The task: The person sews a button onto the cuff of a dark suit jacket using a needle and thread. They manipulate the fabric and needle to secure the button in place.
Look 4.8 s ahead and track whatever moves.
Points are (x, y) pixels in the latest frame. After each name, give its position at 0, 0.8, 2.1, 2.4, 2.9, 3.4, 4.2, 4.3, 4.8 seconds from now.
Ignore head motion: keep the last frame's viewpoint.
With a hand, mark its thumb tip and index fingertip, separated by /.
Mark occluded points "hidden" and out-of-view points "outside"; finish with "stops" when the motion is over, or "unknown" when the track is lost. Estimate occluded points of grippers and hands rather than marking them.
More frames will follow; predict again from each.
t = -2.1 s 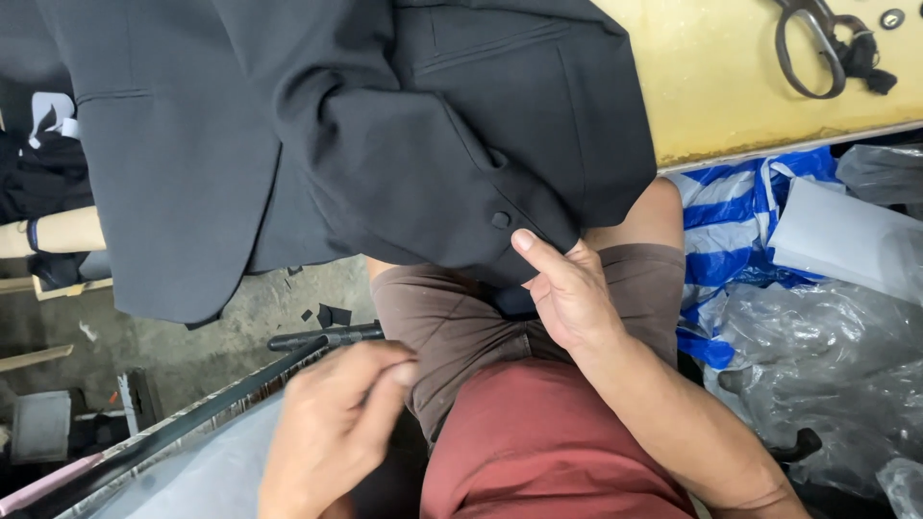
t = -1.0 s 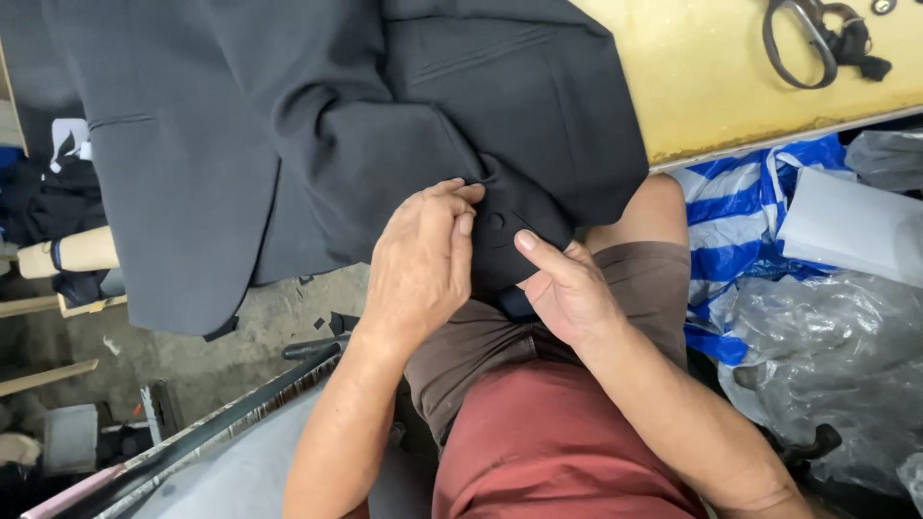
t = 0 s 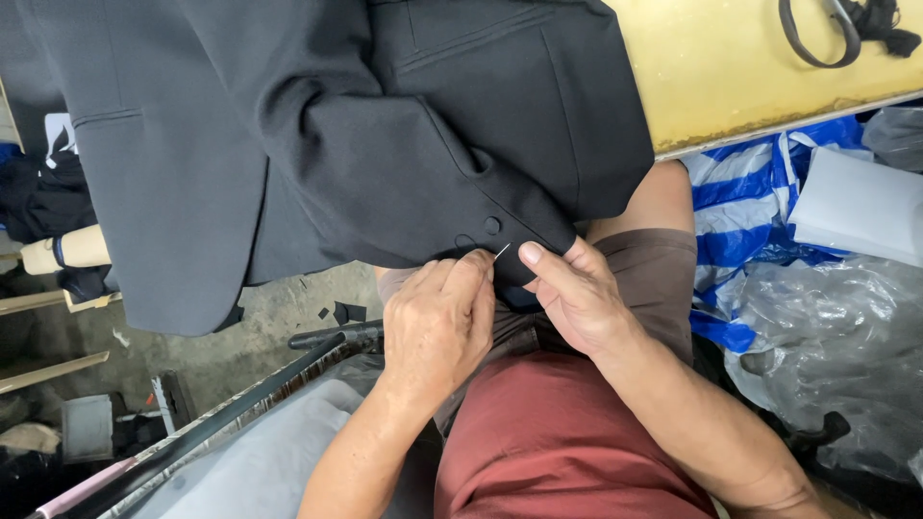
dark suit jacket: (356, 130) (357, 132) (364, 133) (367, 137) (370, 137) (321, 130) (424, 138) (444, 137) (356, 72)
sewing needle with dark thread: (500, 252) (508, 257) (501, 269) (500, 274) hidden hidden hidden hidden hidden
left hand: (487, 270)/(493, 263) (493, 270)/(504, 268) (490, 288)/(487, 284) (496, 283)/(495, 286) (504, 278)/(488, 274) (482, 151)/(484, 173) outside/(432, 14) (446, 37)/(463, 37) (352, 10)/(373, 5)
right hand: (531, 249)/(517, 213) (526, 250)/(511, 215) (520, 255)/(506, 217) (522, 270)/(512, 238) (514, 277)/(509, 249) (518, 269)/(506, 236) (528, 260)/(521, 227) (536, 257)/(523, 212) (534, 189)/(522, 161)

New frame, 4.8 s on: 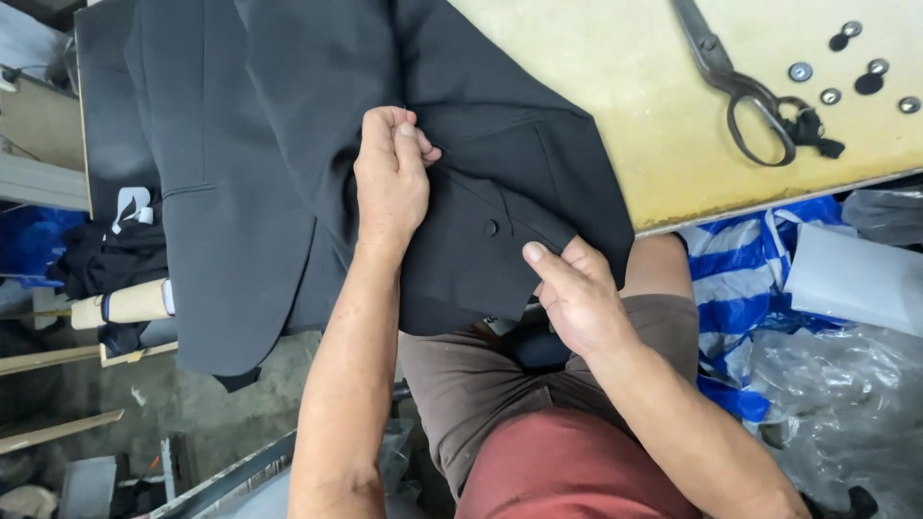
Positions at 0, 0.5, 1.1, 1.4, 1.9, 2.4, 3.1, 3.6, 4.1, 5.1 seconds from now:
dark suit jacket: (397, 166) (371, 182) stops
black covered button with metal back: (909, 104) (909, 104) (909, 104) (908, 109) (558, 255) (524, 267) (509, 284) (510, 291) hidden hidden
left hand: (398, 125)/(414, 121) (419, 124)/(429, 113) (415, 130)/(423, 122) (420, 126)/(432, 114) (451, 225)/(467, 213) (503, 311)/(510, 305) (498, 309)/(507, 310) (499, 308)/(503, 304) (504, 309)/(503, 296) (396, 300)/(399, 284)
right hand: (540, 258)/(529, 235) (568, 242)/(565, 228) outside (904, 112)/(917, 101) (571, 257)/(562, 250) (540, 268)/(531, 260) (517, 281)/(508, 273) (517, 291)/(510, 283) (525, 306)/(517, 300) (579, 295)/(571, 278)

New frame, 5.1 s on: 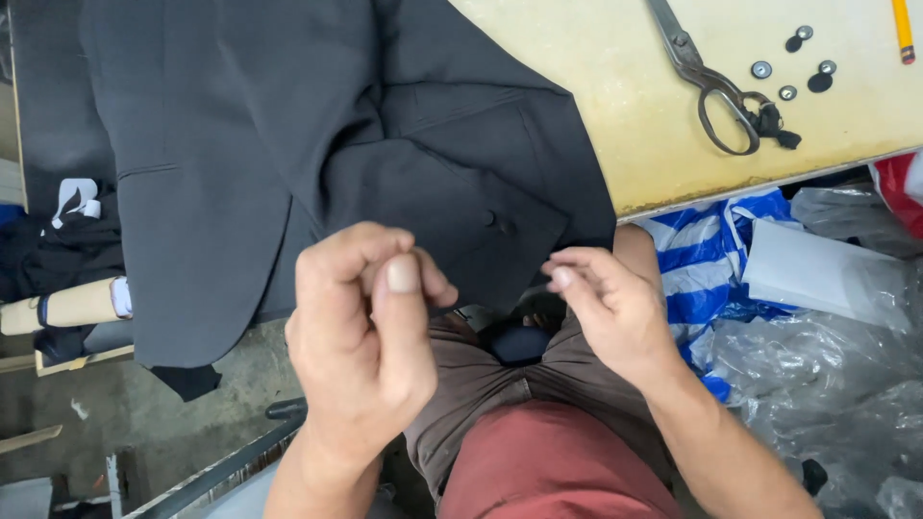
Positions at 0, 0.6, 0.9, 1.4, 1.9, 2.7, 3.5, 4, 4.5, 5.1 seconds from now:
dark suit jacket: (353, 166) (357, 166) (354, 168) (364, 172) (370, 173) (374, 175) (373, 177) (374, 177) (372, 180) (357, 188)
sewing needle with dark thread: hidden (395, 347) (435, 263) (487, 258) (493, 267) (502, 275) (503, 278) (507, 278) hidden hidden
black covered button with metal back: hidden (500, 236) (498, 246) (497, 260) (503, 272) (509, 276) (510, 281) (513, 281) (499, 287) (481, 294)
left hand: (393, 261)/(396, 245) (367, 351)/(379, 332) (414, 282)/(430, 272) (469, 271)/(480, 264) (470, 275)/(485, 271) (483, 286)/(494, 280) (491, 290)/(495, 276) (500, 291)/(494, 278) (505, 298)/(495, 273) (450, 334)/(462, 315)
right hand: (561, 276)/(553, 261) (521, 220)/(497, 209) (499, 231)/(499, 213) (508, 260)/(505, 229) (529, 285)/(527, 257) (532, 286)/(530, 256) (531, 296)/(533, 264) (541, 286)/(536, 252) (538, 291)/(521, 258) (553, 340)/(557, 323)

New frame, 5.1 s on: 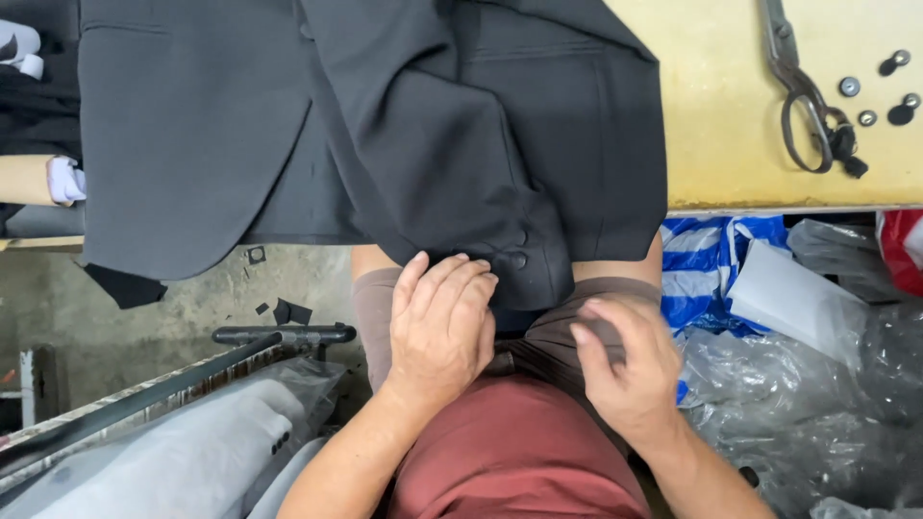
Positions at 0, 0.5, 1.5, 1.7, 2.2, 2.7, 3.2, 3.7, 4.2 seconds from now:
sewing needle with dark thread: hidden (514, 209) hidden hidden hidden (465, 269) (459, 257) hidden hidden
black covered button with metal back: (518, 261) hidden hidden hidden hidden hidden hidden hidden (478, 266)
left hand: (475, 297)/(491, 280) (456, 240)/(466, 226) (472, 239)/(474, 235) (403, 335)/(406, 327) (376, 435)/(384, 446) (454, 279)/(457, 271) (448, 275)/(453, 271) (448, 282)/(453, 290) (465, 291)/(462, 311)
right hand: (582, 324)/(591, 307) (542, 221)/(521, 206) (504, 215)/(497, 230) (487, 213)/(527, 246) (480, 221)/(510, 249) (483, 233)/(463, 228) (483, 248)/(462, 237) (487, 270)/(461, 250) (487, 285)/(484, 277)

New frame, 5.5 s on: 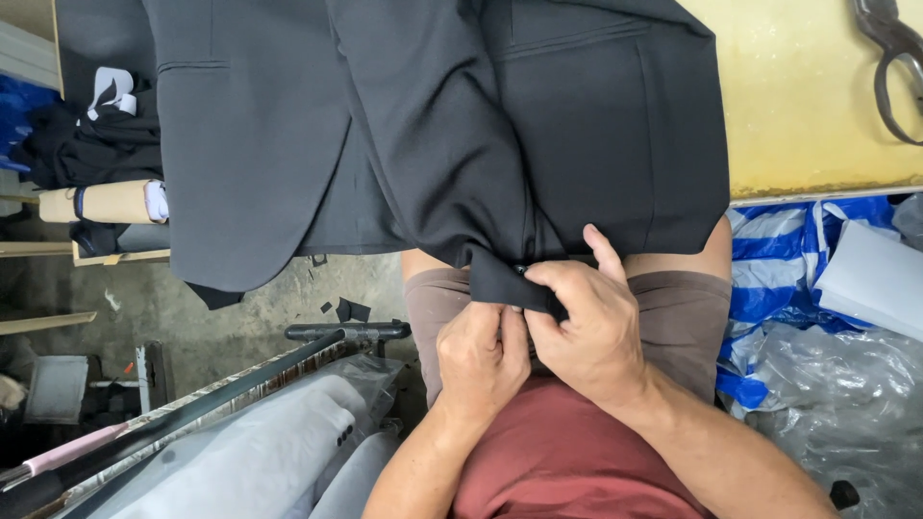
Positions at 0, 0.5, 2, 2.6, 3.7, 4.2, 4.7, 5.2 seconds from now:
dark suit jacket: (437, 120) (438, 122) (415, 119) (417, 117) (422, 120) (430, 123) (434, 123) (437, 126)
black covered button with metal back: (521, 270) (519, 270) hidden hidden (497, 272) (507, 275) stops
left hand: (504, 302)/(511, 320) (500, 305)/(509, 310) (491, 279)/(504, 278) (489, 284)/(504, 285) (487, 305)/(503, 309) (488, 310)/(506, 315) (483, 312)/(501, 311) (479, 316)/(493, 301)
right hand: (534, 284)/(530, 277) (530, 289)/(524, 284) (531, 254)/(517, 238) (527, 275)/(511, 249) (515, 319)/(500, 290) (520, 276)/(504, 273) (522, 274)/(509, 277) (523, 278)/(511, 279)

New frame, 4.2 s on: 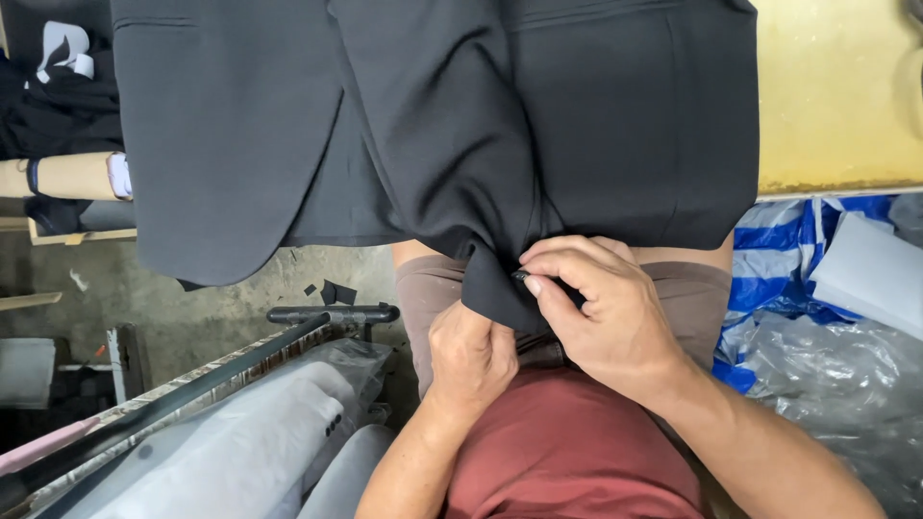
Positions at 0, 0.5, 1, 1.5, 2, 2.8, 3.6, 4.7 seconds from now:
dark suit jacket: (436, 101) (440, 101) (443, 105) (443, 104) (446, 104) (477, 112) (451, 120) (446, 138)
black covered button with metal back: (519, 274) (518, 273) (519, 275) (516, 275) (512, 278) hidden (540, 299) (541, 307)
left hand: (493, 307)/(511, 312) (487, 309)/(505, 308) (481, 312)/(497, 296) (488, 311)/(501, 302) (491, 325)/(499, 321) (537, 293)/(544, 293) (460, 392)/(466, 385) (500, 345)/(504, 338)
right hand: (534, 275)/(516, 272) (536, 273)/(521, 276) (536, 277)/(523, 277) (535, 277)/(522, 280) (533, 277)/(523, 283) (541, 358)/(542, 356) (560, 286)/(530, 276) (554, 313)/(574, 334)

